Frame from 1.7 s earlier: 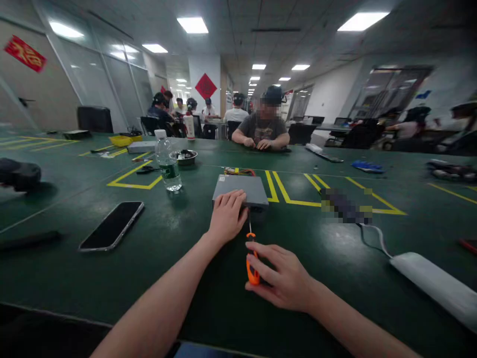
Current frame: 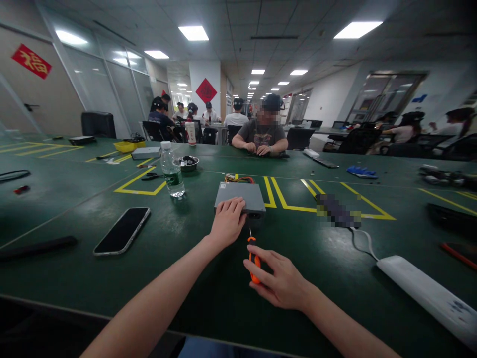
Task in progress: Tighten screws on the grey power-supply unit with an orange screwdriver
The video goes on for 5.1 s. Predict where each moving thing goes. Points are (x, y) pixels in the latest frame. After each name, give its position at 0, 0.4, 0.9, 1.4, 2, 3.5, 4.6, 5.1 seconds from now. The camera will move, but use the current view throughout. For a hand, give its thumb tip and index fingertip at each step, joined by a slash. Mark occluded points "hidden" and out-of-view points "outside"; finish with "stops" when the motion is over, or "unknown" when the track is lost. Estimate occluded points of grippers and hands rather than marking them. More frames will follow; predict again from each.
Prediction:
orange and black screwdriver: (253, 255) (253, 255) (251, 255) (252, 254) (256, 253) (274, 250) (267, 254) (268, 254)
right hand: (256, 280)/(247, 262) (251, 284)/(249, 267) (250, 286)/(247, 262) (252, 283)/(245, 261) (253, 284)/(253, 261) (273, 269)/(269, 255) (264, 281)/(265, 259) (265, 281)/(266, 257)

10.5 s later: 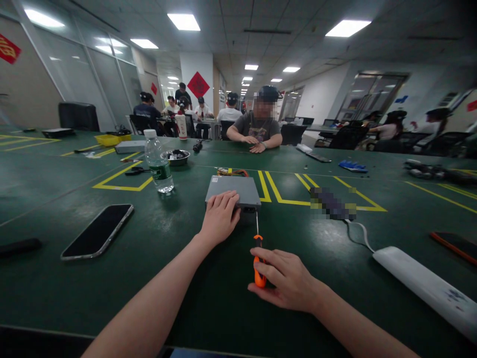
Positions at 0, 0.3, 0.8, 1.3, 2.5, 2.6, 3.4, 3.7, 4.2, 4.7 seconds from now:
orange and black screwdriver: (259, 255) (257, 253) (259, 254) (260, 254) (258, 252) (258, 252) (245, 253) (241, 253) (245, 252) (242, 249)
right hand: (254, 287)/(254, 269) (252, 284)/(249, 266) (256, 286)/(253, 264) (255, 289)/(255, 263) (255, 281)/(250, 259) (256, 282)/(251, 260) (240, 286)/(237, 265) (242, 288)/(233, 267) (247, 284)/(238, 263) (243, 281)/(235, 260)

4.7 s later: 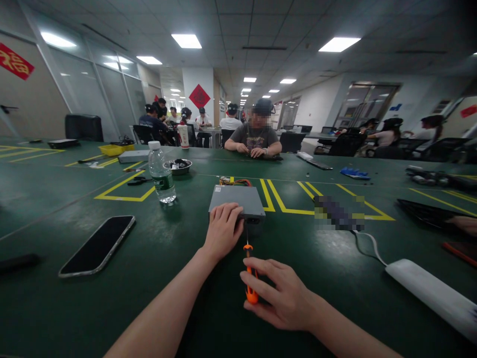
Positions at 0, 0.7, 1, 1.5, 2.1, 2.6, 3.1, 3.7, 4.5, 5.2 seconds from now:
right hand: (252, 303)/(243, 278) (251, 309)/(248, 276) (249, 310)/(252, 280) (249, 311)/(246, 279) (251, 307)/(245, 281) (248, 311)/(245, 282) (247, 308)/(246, 282) (246, 311)/(239, 280) (247, 310)/(246, 279) (244, 308)/(242, 281)

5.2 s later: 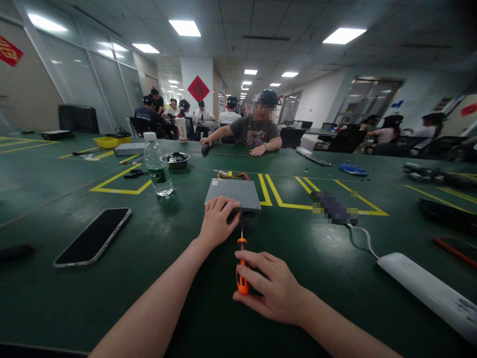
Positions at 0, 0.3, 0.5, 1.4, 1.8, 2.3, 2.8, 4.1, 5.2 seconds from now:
orange and black screwdriver: (242, 259) (238, 259) (243, 257) (242, 258) (242, 257) (264, 256) (275, 258) (263, 259) (265, 260)
right hand: (238, 296)/(236, 271) (239, 294)/(231, 272) (239, 294)/(237, 271) (240, 292)/(237, 271) (240, 292)/(238, 269) (265, 288)/(263, 271) (276, 284)/(275, 270) (261, 295)/(258, 274) (263, 293)/(263, 269)

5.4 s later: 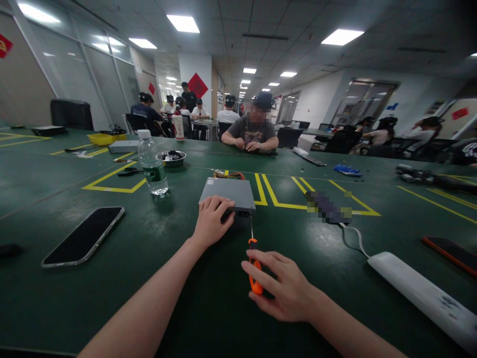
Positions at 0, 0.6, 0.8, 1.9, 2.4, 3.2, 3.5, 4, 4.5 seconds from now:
orange and black screwdriver: (254, 259) (254, 256) (255, 255) (255, 258) (256, 258) (265, 253) stops
right hand: (255, 293)/(245, 267) (253, 295)/(244, 267) (251, 293)/(248, 267) (253, 294)/(249, 270) (256, 289)/(249, 268) (262, 274)/(261, 251) (255, 273)/(257, 252) (263, 274)/(256, 254) (261, 272)/(260, 254)

